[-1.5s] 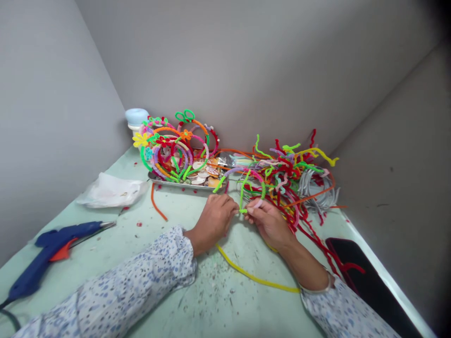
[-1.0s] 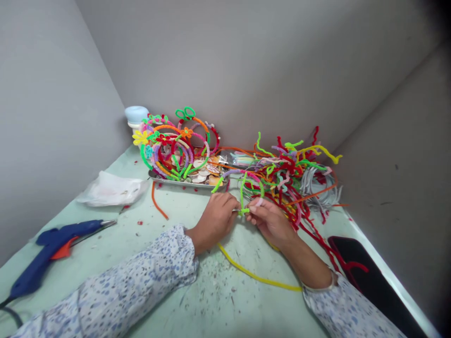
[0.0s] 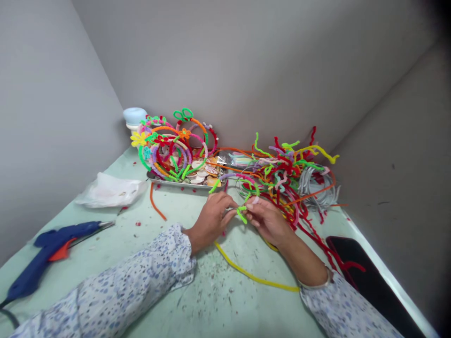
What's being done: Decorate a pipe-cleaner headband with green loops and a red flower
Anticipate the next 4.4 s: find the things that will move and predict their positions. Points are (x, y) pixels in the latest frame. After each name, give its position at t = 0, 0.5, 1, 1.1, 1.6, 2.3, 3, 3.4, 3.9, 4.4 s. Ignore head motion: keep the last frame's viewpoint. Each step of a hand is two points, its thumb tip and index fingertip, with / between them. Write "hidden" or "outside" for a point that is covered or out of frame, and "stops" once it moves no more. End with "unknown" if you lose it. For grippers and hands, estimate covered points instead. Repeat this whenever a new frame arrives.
multicolored pipe-cleaner headband: (245, 177) (245, 176) (245, 173) (246, 174) (245, 172) (253, 167) (262, 160) (253, 168) stops
lime green pipe cleaner: (242, 211) (243, 214) (245, 213) (245, 212) (243, 211) (244, 208) (253, 224) (251, 227) (248, 225) (259, 208)
left hand: (238, 212)/(238, 210) (241, 214)/(240, 210) (240, 211)/(239, 214) (239, 211)/(238, 214) (237, 209)/(233, 215) (228, 200)/(232, 190) (245, 225)/(261, 225) (235, 208)/(238, 198) (233, 206)/(233, 208) (234, 207)/(238, 205)

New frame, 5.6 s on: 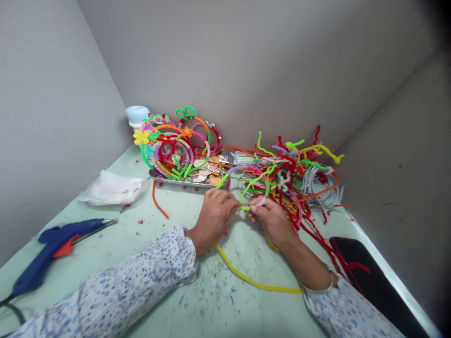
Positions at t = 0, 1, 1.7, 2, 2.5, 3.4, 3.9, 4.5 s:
lime green pipe cleaner: (252, 182) (245, 191) (244, 197) (244, 205) (247, 215) (247, 215) (248, 241) (246, 221)

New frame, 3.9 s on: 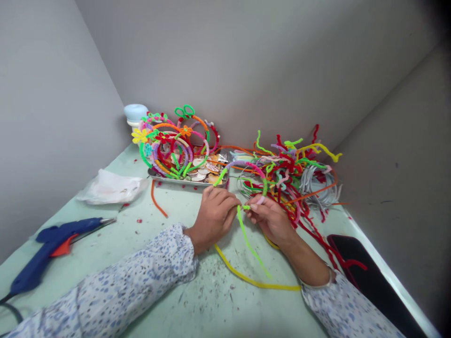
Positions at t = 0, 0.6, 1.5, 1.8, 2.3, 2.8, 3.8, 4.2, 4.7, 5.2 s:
lime green pipe cleaner: (247, 239) (245, 219) (244, 198) (256, 191) (253, 188) (251, 179) (244, 185) (242, 191) (241, 196) (240, 199)
left hand: (237, 207)/(242, 206) (235, 205)/(237, 207) (238, 205)/(235, 198) (239, 207)/(237, 204) (240, 207)/(242, 206) (238, 208)/(243, 205) (238, 209)/(240, 208) stops

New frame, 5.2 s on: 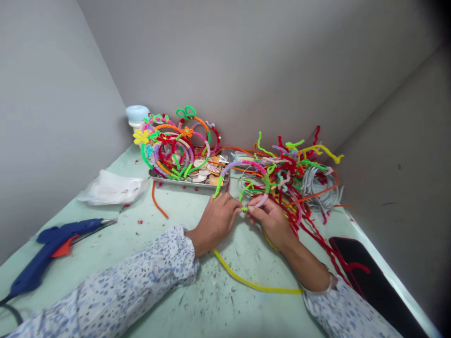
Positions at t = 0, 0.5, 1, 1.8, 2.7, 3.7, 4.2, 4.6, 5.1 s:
multicolored pipe-cleaner headband: (254, 164) (255, 164) (251, 168) (249, 173) (250, 169) (248, 168) (249, 168) (249, 170) (252, 168)
lime green pipe cleaner: (242, 200) (242, 202) (246, 204) (246, 216) (230, 239) (232, 205) (227, 196) (232, 190) (240, 186)

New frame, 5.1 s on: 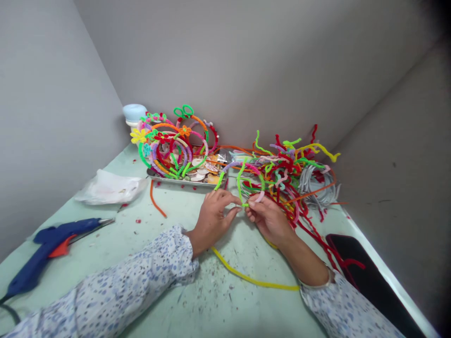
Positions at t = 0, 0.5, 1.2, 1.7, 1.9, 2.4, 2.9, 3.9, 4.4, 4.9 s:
multicolored pipe-cleaner headband: (250, 167) (250, 167) (251, 165) (253, 163) (253, 161) (253, 162) (252, 161) (248, 171) (243, 177) (242, 176)
lime green pipe cleaner: (238, 185) (237, 183) (231, 186) (231, 197) (229, 196) (242, 206) (241, 206) (244, 211) (242, 217) (231, 234)

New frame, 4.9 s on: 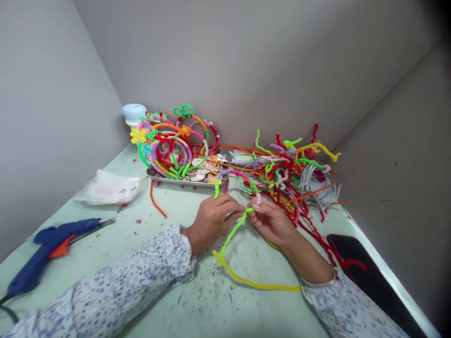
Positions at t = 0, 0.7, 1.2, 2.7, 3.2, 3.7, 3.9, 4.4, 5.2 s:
multicolored pipe-cleaner headband: (242, 176) (245, 170) (247, 165) (252, 163) (251, 163) (252, 161) (253, 161) (252, 159) (257, 157)
lime green pipe cleaner: (231, 234) (232, 207) (229, 193) (233, 186) (230, 186) (241, 206) (241, 206) (240, 206) (236, 195)
left hand: (243, 214)/(246, 212) (242, 209)/(240, 212) (241, 209)/(238, 212) (240, 208)/(240, 205) (239, 208)/(242, 204) (239, 206)/(239, 206) (239, 206)/(240, 203) (238, 206)/(239, 206) (234, 199)/(236, 191)
right hand: (252, 206)/(254, 207) (251, 205)/(251, 205) (249, 206)/(249, 207) (250, 204)/(250, 203) (250, 204)/(251, 204) (249, 205)/(250, 205) (250, 204)/(250, 204) (247, 205)/(245, 205) (252, 203)/(253, 202)

